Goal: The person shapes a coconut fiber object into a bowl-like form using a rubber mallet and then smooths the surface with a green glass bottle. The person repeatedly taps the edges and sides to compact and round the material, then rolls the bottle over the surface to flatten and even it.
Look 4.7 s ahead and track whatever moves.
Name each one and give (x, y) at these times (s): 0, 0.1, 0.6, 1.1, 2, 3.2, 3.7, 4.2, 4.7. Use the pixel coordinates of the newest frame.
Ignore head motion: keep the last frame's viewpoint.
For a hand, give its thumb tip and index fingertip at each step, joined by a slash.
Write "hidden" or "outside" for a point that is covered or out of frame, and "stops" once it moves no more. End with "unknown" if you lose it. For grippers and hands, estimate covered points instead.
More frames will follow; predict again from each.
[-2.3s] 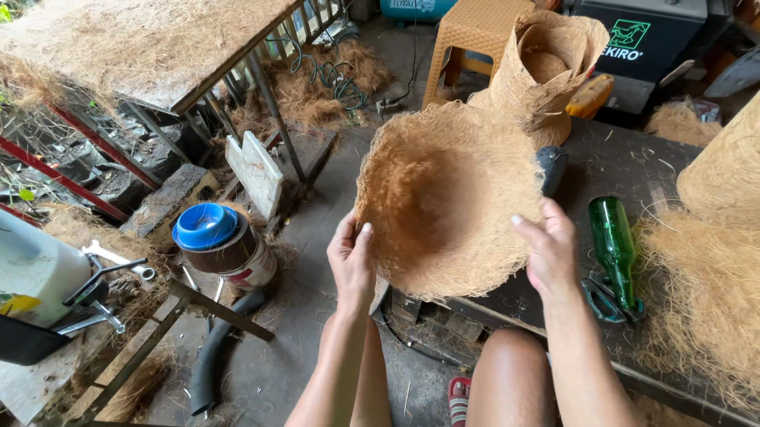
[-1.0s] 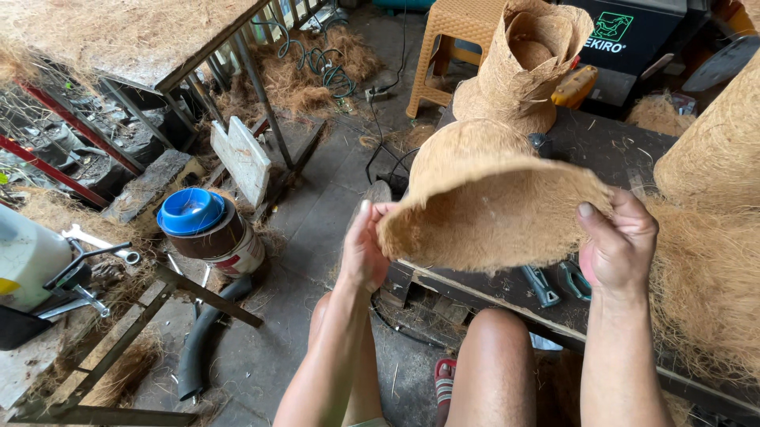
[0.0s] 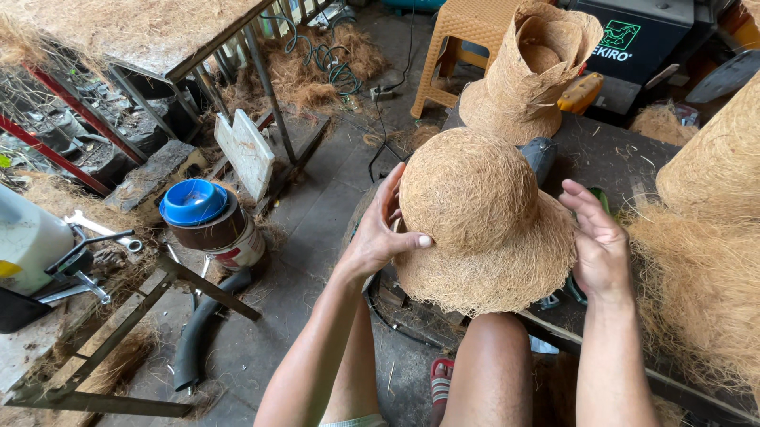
coconut fiber hat: (480, 221) (477, 220) (486, 222) (480, 225) (475, 229) (469, 203) (485, 164) (489, 164) (497, 168)
left hand: (428, 241)/(406, 166) (429, 243)/(403, 165) (454, 253)/(415, 168) (457, 255)/(419, 170) (458, 263)/(426, 180) (444, 245)/(395, 174) (447, 263)/(413, 214) (455, 256)/(409, 205) (468, 266)/(438, 222)
right hand: (569, 239)/(565, 201) (576, 232)/(580, 191) (533, 176)/(536, 159) (578, 144)/(579, 148) (516, 156)/(514, 156) (582, 181)/(583, 175) (511, 248)/(558, 199) (501, 262)/(554, 204) (560, 251)/(557, 196)

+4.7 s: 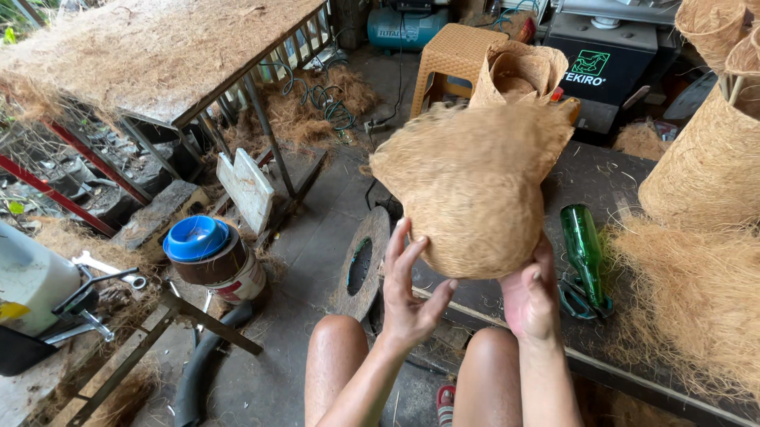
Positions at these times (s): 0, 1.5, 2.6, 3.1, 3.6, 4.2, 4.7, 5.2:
coconut fiber hat: (473, 187) (446, 208) (465, 206) (459, 220) (462, 218) (459, 224) (453, 226) (454, 233)
green glass bottle: (582, 247) (582, 247) (582, 247) (582, 247) (582, 247) (583, 238) (541, 224) (491, 240)
left hand: (454, 280)/(421, 239) (443, 261)/(417, 229) (408, 244)/(357, 209) (433, 238)/(422, 254) (434, 242)/(437, 231) (418, 243)/(435, 236) (409, 233)/(432, 219) (415, 240)/(434, 229)
right hand: (536, 260)/(532, 210) (469, 246)/(484, 219) (536, 215)/(527, 190) (539, 163)/(511, 172) (531, 167)/(517, 168) (564, 259)/(606, 230) (536, 280)/(575, 219) (506, 293)/(522, 242)

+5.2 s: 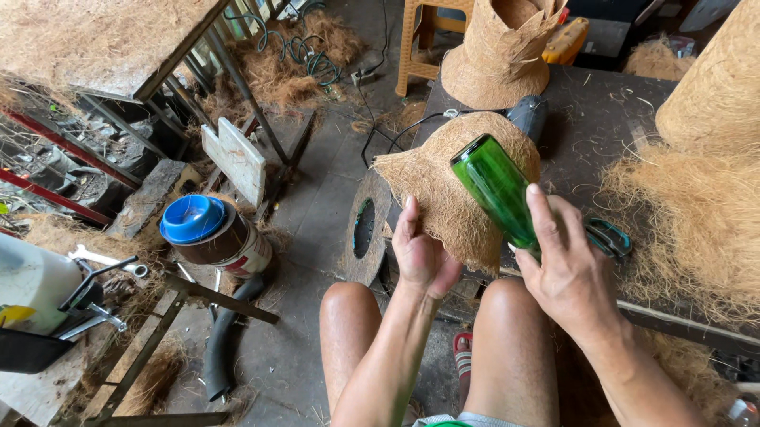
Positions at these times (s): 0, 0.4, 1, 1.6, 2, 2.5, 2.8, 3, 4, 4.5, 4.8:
coconut fiber hat: (456, 187) (464, 186) (455, 199) (462, 194) (446, 186) (448, 192) (458, 179) (444, 187) (482, 169) (461, 195) (471, 190)
green glass bottle: (499, 192) (484, 212) (524, 204) (489, 213) (567, 180) (496, 206) (483, 225) (535, 206) (478, 225) (555, 191) (496, 221)
left hand: (414, 199)/(434, 185) (413, 183)/(441, 181) (397, 200)/(424, 183) (398, 199)/(431, 182) (426, 208)/(442, 194) (455, 233)/(447, 235) (402, 205)/(441, 175) (405, 200)/(451, 178) (420, 209)/(458, 186) (412, 200)/(435, 188) (409, 204)/(443, 188)
right hand: (516, 246)/(534, 191) (518, 260)/(486, 234) (527, 267)/(564, 197) (506, 267)/(529, 222) (555, 251)/(587, 200) (521, 265)/(541, 207) (522, 273)/(519, 247) (545, 270)/(581, 210) (516, 283)/(493, 265) (575, 256)/(595, 205) (524, 274)/(546, 227)

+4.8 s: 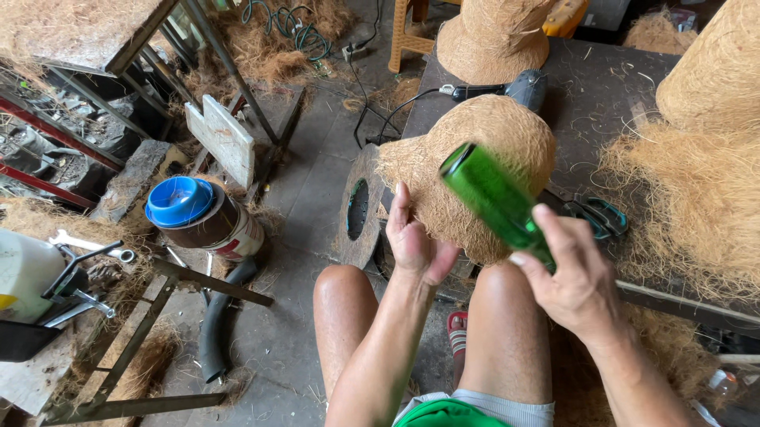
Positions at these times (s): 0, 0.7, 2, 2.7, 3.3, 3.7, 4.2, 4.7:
coconut fiber hat: (469, 170) (462, 150) (448, 159) (460, 166) (463, 145) (449, 158) (461, 152) (450, 154)
green glass bottle: (495, 202) (581, 176) (555, 172) (514, 201) (584, 148) (514, 167) (484, 185) (540, 161)
left hand: (404, 184)/(439, 167) (450, 190)/(462, 160) (381, 184)/(434, 148) (410, 181)/(443, 165) (455, 189)/(464, 170) (411, 183)/(443, 160) (394, 176)/(444, 153) (396, 177)/(435, 153)
right hand: (522, 255)/(546, 207) (560, 240)/(586, 201) (560, 245)/(583, 188) (529, 261)/(557, 205) (596, 219)/(622, 167) (533, 225)/(570, 178) (517, 242)/(493, 228) (545, 234)/(593, 175)

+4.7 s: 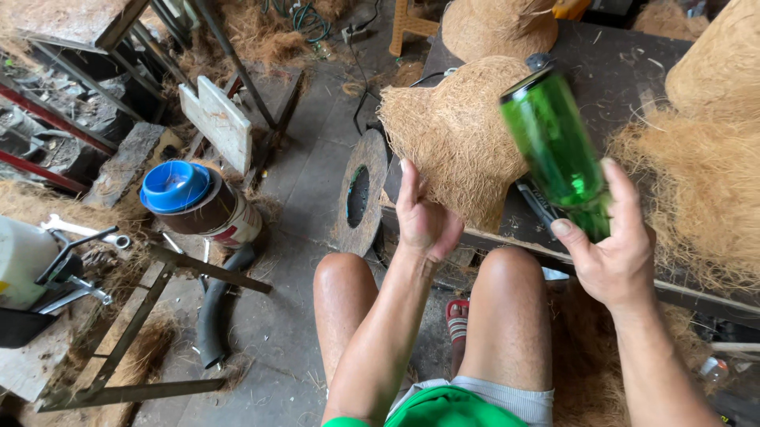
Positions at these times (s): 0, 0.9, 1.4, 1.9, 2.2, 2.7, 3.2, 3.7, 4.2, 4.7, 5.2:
coconut fiber hat: (461, 139) (473, 157) (495, 133) (476, 152) (487, 153) (492, 139) (499, 143) (499, 160) (497, 161) (508, 141) (462, 146)
green glass bottle: (556, 147) (553, 146) (505, 181) (559, 147) (543, 156) (516, 191) (510, 188) (565, 171) (575, 202) (507, 209) (552, 175)
left hand: (404, 162)/(445, 138) (422, 158)/(464, 138) (407, 158)/(473, 128) (434, 156)/(474, 136) (444, 154)/(480, 145) (424, 159)/(466, 143) (438, 160)/(481, 148) (456, 168)/(492, 154) (445, 162)/(491, 148) (417, 171)/(450, 158) (396, 174)/(452, 144)
right hand: (558, 223)/(611, 163) (575, 216)/(619, 156) (529, 241)/(568, 192) (567, 218)/(623, 161) (566, 225)/(605, 169) (548, 250)/(579, 196) (530, 250)/(556, 195) (577, 240)/(632, 182) (572, 270)/(628, 214) (523, 264)/(556, 225) (561, 238)/(595, 189)

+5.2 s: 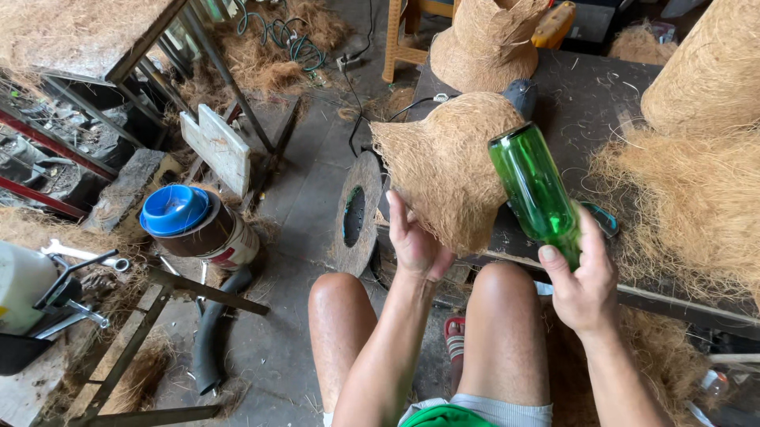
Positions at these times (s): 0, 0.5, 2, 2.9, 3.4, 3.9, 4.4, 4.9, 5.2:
coconut fiber hat: (449, 166) (462, 179) (440, 177) (436, 180) (432, 182) (431, 181) (438, 184) stops
green glass bottle: (534, 191) (503, 192) (507, 181) (514, 174) (508, 187) (508, 189) (558, 181) (575, 185) (561, 189)
left hand: (388, 194)/(440, 164) (396, 190)/(445, 169) (380, 187)/(434, 163) (374, 185)/(420, 167) (364, 192)/(430, 166) (363, 193)/(428, 165) (394, 203)/(410, 182) (403, 215)/(417, 198) (402, 222)/(414, 205)
right hand: (546, 250)/(575, 203) (519, 252)/(549, 206) (523, 242)/(559, 189) (540, 233)/(566, 184) (517, 254)/(548, 195) (519, 253)/(560, 194) (565, 246)/(566, 210) (568, 252)/(580, 222) (551, 254)/(570, 213)

